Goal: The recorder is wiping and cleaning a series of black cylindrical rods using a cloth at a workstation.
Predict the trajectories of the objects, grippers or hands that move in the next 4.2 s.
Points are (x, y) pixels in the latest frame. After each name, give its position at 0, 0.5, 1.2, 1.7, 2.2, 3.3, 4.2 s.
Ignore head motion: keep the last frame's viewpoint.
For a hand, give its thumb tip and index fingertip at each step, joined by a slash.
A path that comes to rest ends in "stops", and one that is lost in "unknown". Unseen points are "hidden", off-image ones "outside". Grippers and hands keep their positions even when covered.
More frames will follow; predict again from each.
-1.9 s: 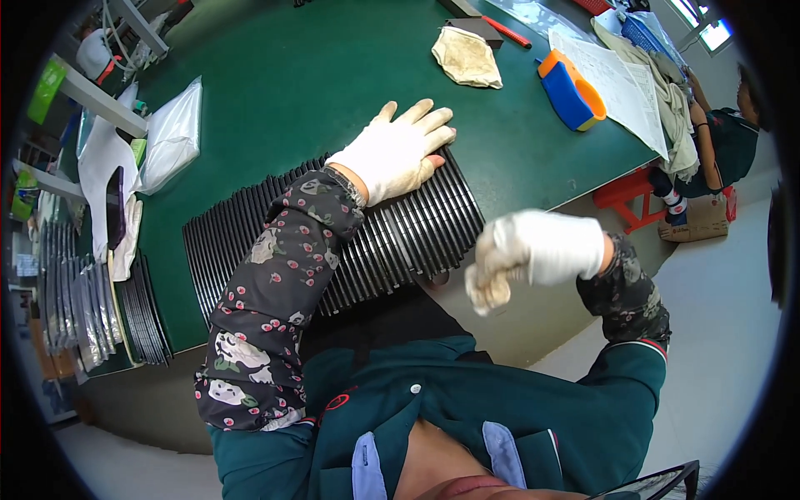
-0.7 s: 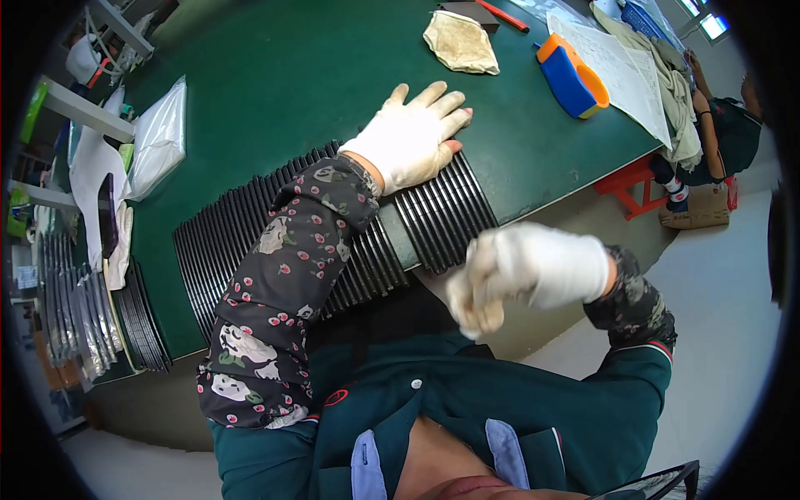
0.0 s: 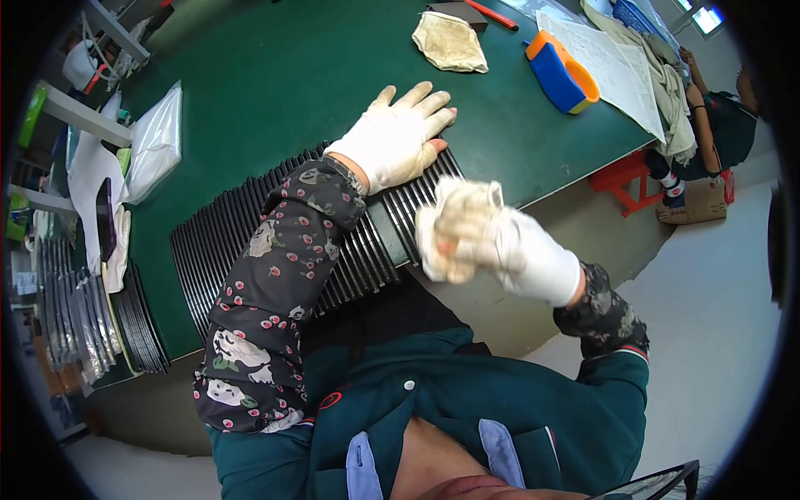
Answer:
stained white wiping cloth: (450, 232) (409, 232) (434, 242) (466, 190) (384, 268) (402, 328) (444, 301)
row of black rods: (340, 232) (336, 236) (334, 234) (333, 238) (323, 242) (337, 235) (334, 233)
left hand: (434, 143)/(448, 112) (433, 141)/(448, 108) (442, 143)/(451, 109) (420, 136)/(439, 86) (373, 166)/(397, 124) (431, 152)/(444, 112) (428, 142)/(444, 91)
right hand: (480, 256)/(439, 253) (436, 240)/(408, 218) (458, 281)/(427, 245) (491, 214)/(460, 180) (406, 288)/(373, 272) (433, 323)/(397, 318) (482, 305)/(443, 294)

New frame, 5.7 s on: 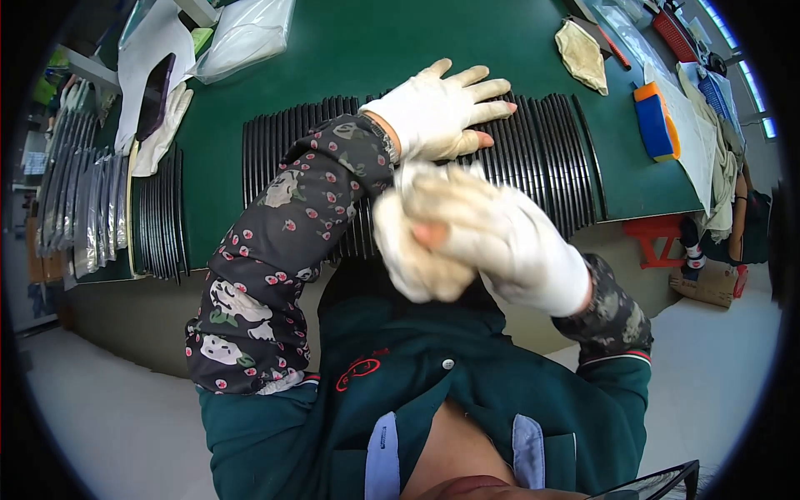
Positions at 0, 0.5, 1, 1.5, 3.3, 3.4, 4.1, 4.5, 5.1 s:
stained white wiping cloth: (419, 247) (504, 168) (396, 312) (354, 279) (300, 329) (289, 289) (355, 342) (368, 252) (270, 216)
row of black rods: (419, 175) (413, 182) (416, 174) hidden (390, 171) (391, 171) (407, 167) (397, 163) (403, 166)
left hand: (484, 137)/(509, 105) (430, 96)/(461, 43) (403, 124)/(430, 82) unknown
right hand: (455, 261)/(409, 235) (537, 209)/(508, 164) (417, 311)/(374, 291) (392, 282)/(345, 265) (330, 322)/(291, 319) (327, 292)/(281, 284) (388, 339)/(351, 339) (408, 250)/(358, 233) (305, 258)/(270, 241)

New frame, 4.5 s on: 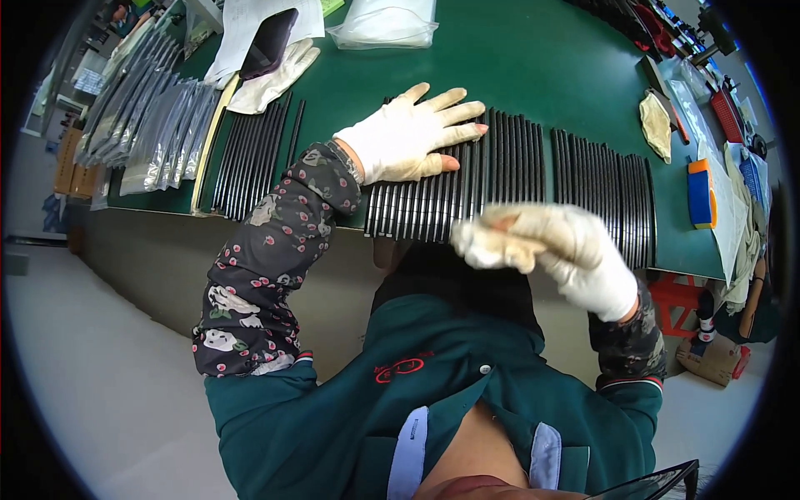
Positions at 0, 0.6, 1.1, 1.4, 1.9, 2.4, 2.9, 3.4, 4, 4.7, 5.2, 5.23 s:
stained white wiping cloth: (492, 245) (399, 190) (380, 277) (491, 174) (434, 250) (403, 332) (355, 235) (569, 169) (484, 177) (518, 142) (603, 157) (604, 157)
row of black rods: (500, 179) (502, 183) (503, 187) (505, 209) (502, 187) (500, 186) (500, 188) (510, 206) (488, 197) (483, 195) (486, 175) (489, 177)
left hand: (455, 168)/(483, 123) (449, 143)/(477, 111) (454, 142)/(482, 109) (470, 152)/(500, 112) (443, 160)/(475, 125) (443, 155)/(476, 125) (437, 153)/(471, 121) (505, 175)/(533, 136) (471, 136)/(499, 107) (462, 141)/(490, 89) (497, 276)/(525, 203) (497, 269)/(525, 198)
right hand: (522, 251)/(495, 225) (421, 239)/(396, 214) (401, 301)/(382, 285) (520, 198)/(497, 162) (448, 281)/(427, 268) (412, 331)/(407, 320) (382, 267)/(368, 242) (597, 173)/(583, 139) (496, 213)/(474, 196) (540, 151)/(519, 119) (632, 159)/(617, 130) (634, 160)/(619, 130)

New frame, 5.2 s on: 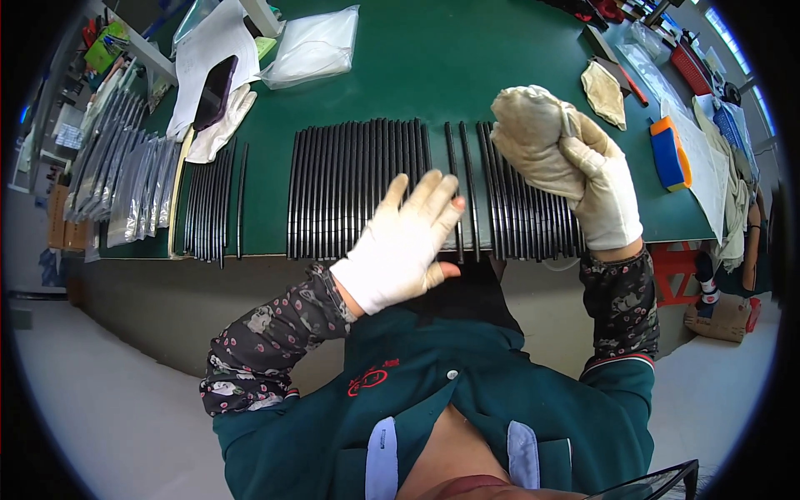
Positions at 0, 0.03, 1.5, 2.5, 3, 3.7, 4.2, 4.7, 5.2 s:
stained white wiping cloth: (535, 137) (536, 138) (431, 217) (612, 156) (547, 162) (500, 335) (537, 291) (655, 203) (557, 241)
row of black rods: (419, 181) (422, 183) (445, 191) (453, 199) (446, 205) (439, 205) (445, 202) (451, 192) (443, 207)
left hand: (449, 279)/(462, 202) (447, 271)/(461, 197) (464, 152)/(491, 125) (582, 220)/(603, 190) (511, 161)/(532, 118) (515, 159)/(538, 134) (521, 158)/(548, 131) (580, 215)/(592, 200) (537, 159)/(562, 139)
right hand: (565, 133)/(547, 106) (568, 133)/(550, 106) (447, 247)/(422, 237) (646, 158)/(635, 132) (572, 183)/(557, 155) (515, 325)/(492, 320) (562, 308)/(548, 288) (679, 209)/(675, 188) (563, 266)/(554, 259)

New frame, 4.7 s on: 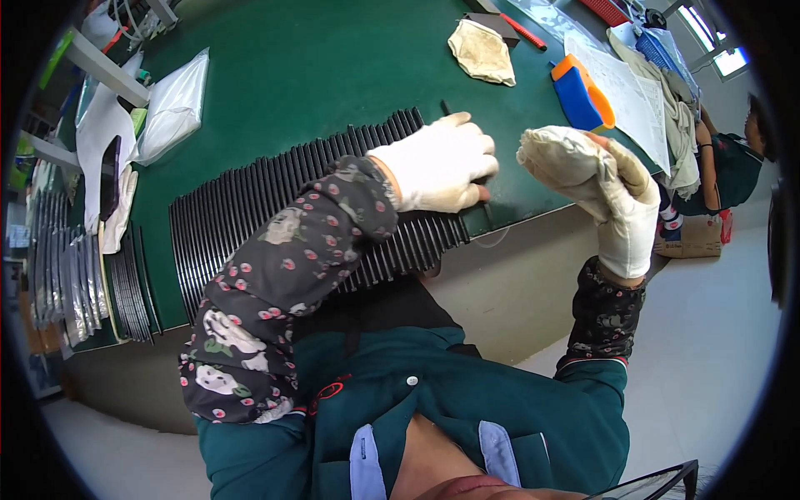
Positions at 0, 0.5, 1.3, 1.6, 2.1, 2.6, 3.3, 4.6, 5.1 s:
stained white wiping cloth: (562, 162) (444, 239) (442, 183) (465, 271) (414, 207) (504, 156) (427, 238) (403, 226) (420, 321)
row of black rods: (325, 215) (326, 230) (337, 231) (328, 233) (327, 231) (330, 229) (327, 234) (323, 233) (329, 226)
left hand: (477, 197)/(489, 175) (416, 148)/(441, 116) (450, 145)/(469, 115) (447, 143)/(466, 112) (446, 144)/(463, 112) (428, 156)/(452, 120) (422, 159)/(439, 134) (439, 158)/(457, 124) (451, 159)/(459, 126)
right hand: (597, 162)/(587, 137) (461, 263)/(443, 261) (482, 200)/(455, 184) (498, 262)/(471, 263) (444, 242)/(419, 224) (528, 158)/(510, 141) (454, 251)/(437, 244) (439, 246)/(416, 236) (437, 310)/(415, 308)

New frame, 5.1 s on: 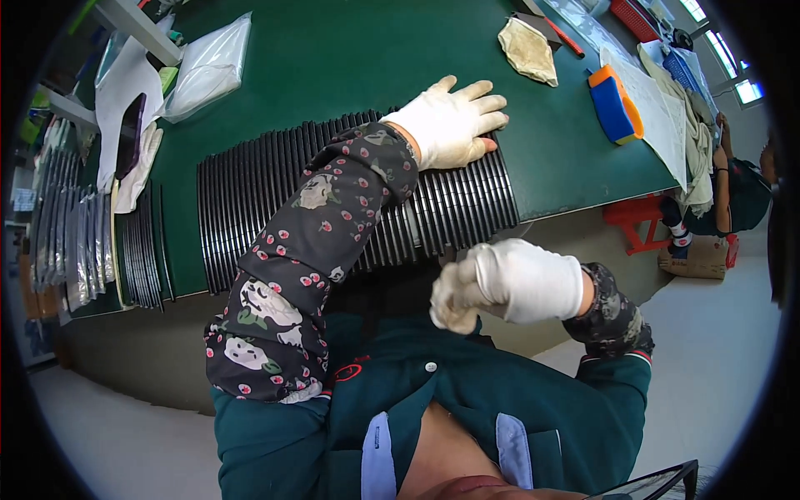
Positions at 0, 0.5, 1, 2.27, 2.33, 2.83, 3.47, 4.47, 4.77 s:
stained white wiping cloth: (454, 302) (389, 169) (365, 275) (378, 198) (350, 171) (286, 199) (324, 238) (221, 279) (286, 317)
row of black rods: (360, 203) (351, 200) (353, 198) (342, 195) (344, 194) (349, 199) (329, 184) (337, 186) (339, 186)
left hand: (489, 148)/(497, 117) (388, 145)/(412, 102) (413, 142)/(430, 102) (310, 166)/(318, 109) (315, 162)/(326, 111) (329, 155)/(343, 109) (242, 184)/(245, 136) unknown
right hand: (471, 292)/(451, 289) (417, 189)/(401, 171) (391, 273)/(356, 271) (404, 205)/(376, 183) (367, 184)/(344, 160) (316, 234)/(280, 221) (346, 244)/(316, 228) (241, 278)/(221, 277) (306, 313)/(280, 309)

